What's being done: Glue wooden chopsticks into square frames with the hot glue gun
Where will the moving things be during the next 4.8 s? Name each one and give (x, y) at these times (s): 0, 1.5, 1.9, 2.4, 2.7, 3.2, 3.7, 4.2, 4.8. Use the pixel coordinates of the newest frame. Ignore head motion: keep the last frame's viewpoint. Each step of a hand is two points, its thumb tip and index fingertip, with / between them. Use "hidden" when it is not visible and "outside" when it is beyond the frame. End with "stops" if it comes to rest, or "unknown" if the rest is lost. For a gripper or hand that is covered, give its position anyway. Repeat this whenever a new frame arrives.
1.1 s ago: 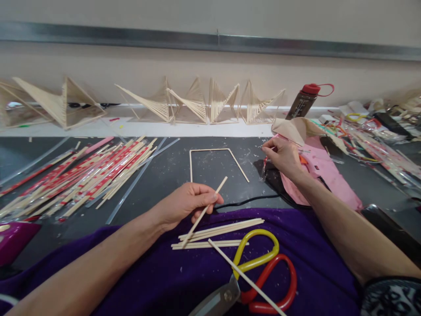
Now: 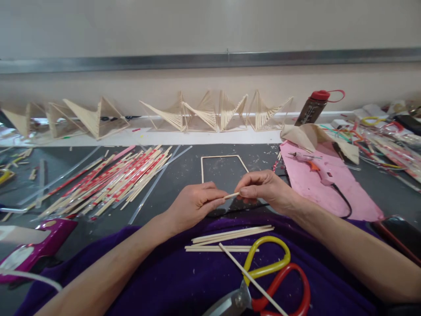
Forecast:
single wooden chopstick: (217, 199) (212, 198) (210, 200) (212, 201) (211, 201) (210, 194) (211, 200) (188, 191) (198, 190)
pink hot glue gun: (316, 164) (361, 125) (272, 161) (270, 166) (270, 170) (266, 176) (262, 182) (266, 172) (274, 165)
left hand: (223, 201)/(231, 200) (220, 192)/(225, 192) (219, 191)/(224, 193) (221, 194)/(226, 195) (219, 193)/(226, 195) (217, 188)/(221, 186) (221, 192)/(220, 197) (201, 178)/(201, 183) (210, 178)/(215, 177)
right hand: (240, 193)/(238, 195) (331, 149)/(313, 146) (272, 179)/(263, 165) (272, 176)/(264, 178) (275, 173)/(267, 186) (269, 177)/(265, 195) (262, 186)/(258, 204) (270, 174)/(265, 186) (274, 170)/(267, 177)

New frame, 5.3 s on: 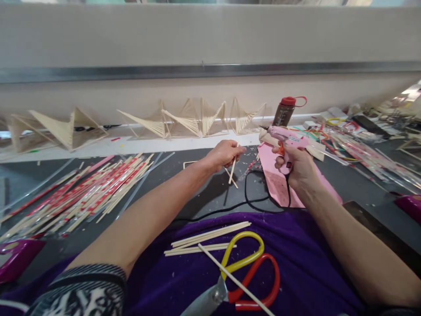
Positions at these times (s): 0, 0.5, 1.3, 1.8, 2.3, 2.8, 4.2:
single wooden chopstick: (234, 164) (241, 146) (243, 137) (231, 158) (226, 184) (203, 174) (227, 194)
pink hot glue gun: (284, 140) (291, 139) (286, 141) (282, 144) (266, 154) (256, 160) (275, 145)
left hand: (246, 151)/(241, 156) (255, 143)/(249, 140) (253, 147)/(247, 145) (241, 150)/(237, 157) (242, 169)/(240, 170) (214, 166)/(220, 168) (239, 191)/(243, 194)
right hand: (284, 145)/(281, 144) (290, 142)/(285, 143) (285, 145)/(280, 146) (282, 146)/(277, 145) (261, 160)/(258, 159) (254, 168)/(250, 173) (264, 156)/(269, 157)

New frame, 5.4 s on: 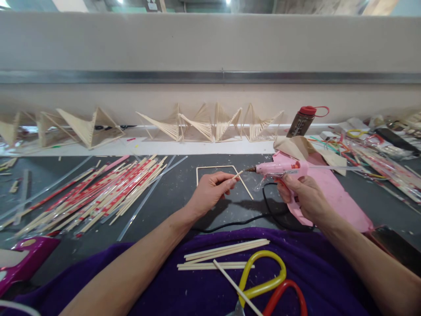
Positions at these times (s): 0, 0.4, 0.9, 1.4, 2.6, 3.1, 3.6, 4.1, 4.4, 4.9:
single wooden chopstick: (225, 183) (225, 184) (225, 184) (225, 184) (210, 162) (207, 162) (208, 163) (213, 167) (218, 174) (226, 179)
pink hot glue gun: (284, 171) (284, 171) (285, 172) (284, 173) (268, 183) (266, 183) (266, 184) (265, 185) (289, 167) (335, 173)
left hand: (236, 182)/(239, 182) (238, 181)/(239, 183) (238, 182)/(239, 183) (238, 182)/(240, 184) (207, 156)/(209, 154) (204, 156)/(206, 156) (204, 158)/(206, 158) (208, 160)/(212, 160) (215, 163)/(218, 162) (226, 171)/(229, 171)
right hand: (283, 177)/(289, 196) (281, 178)/(288, 196) (281, 179)/(287, 194) (280, 178)/(287, 196) (268, 187)/(268, 205) (268, 190)/(274, 211) (267, 190)/(275, 212) (265, 190)/(274, 213) (287, 170)/(279, 177) (331, 166)/(329, 169)

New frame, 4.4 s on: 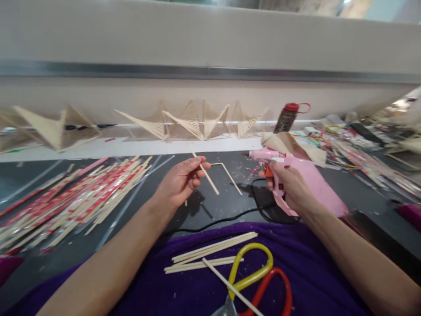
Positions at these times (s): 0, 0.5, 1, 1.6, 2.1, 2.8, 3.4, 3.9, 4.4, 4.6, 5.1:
single wooden chopstick: (205, 173) (213, 177) (207, 174) (208, 175) (218, 190) (213, 186) (217, 196) stops
pink hot glue gun: (274, 162) (316, 166) (311, 169) (306, 173) stops
left hand: (202, 162)/(205, 161) (213, 170)/(216, 169) (210, 166)/(212, 167) (216, 176)/(217, 174) (225, 192)/(227, 186) (219, 184)/(219, 182) (222, 194)/(223, 195) (225, 197)/(224, 198) stops
right hand: (273, 165)/(265, 172) (313, 160)/(311, 163) unknown

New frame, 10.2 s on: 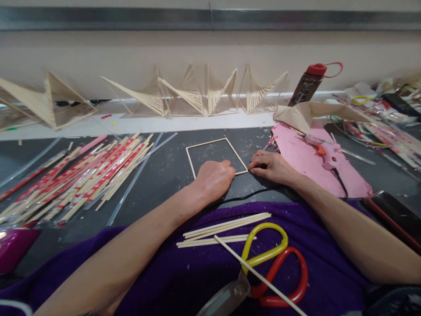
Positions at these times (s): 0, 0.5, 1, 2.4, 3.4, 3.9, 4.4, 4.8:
left hand: (233, 175)/(226, 180) (232, 174)/(226, 178) (233, 174)/(226, 179) (234, 175)/(225, 180) (191, 179)/(201, 175) (194, 185)/(202, 181) stops
right hand: (253, 170)/(249, 172) (251, 172)/(244, 167) (251, 170)/(244, 168) (250, 167)/(244, 168) (228, 180)/(224, 182) (219, 184)/(219, 184) (220, 181)/(220, 184) (221, 180)/(220, 183)

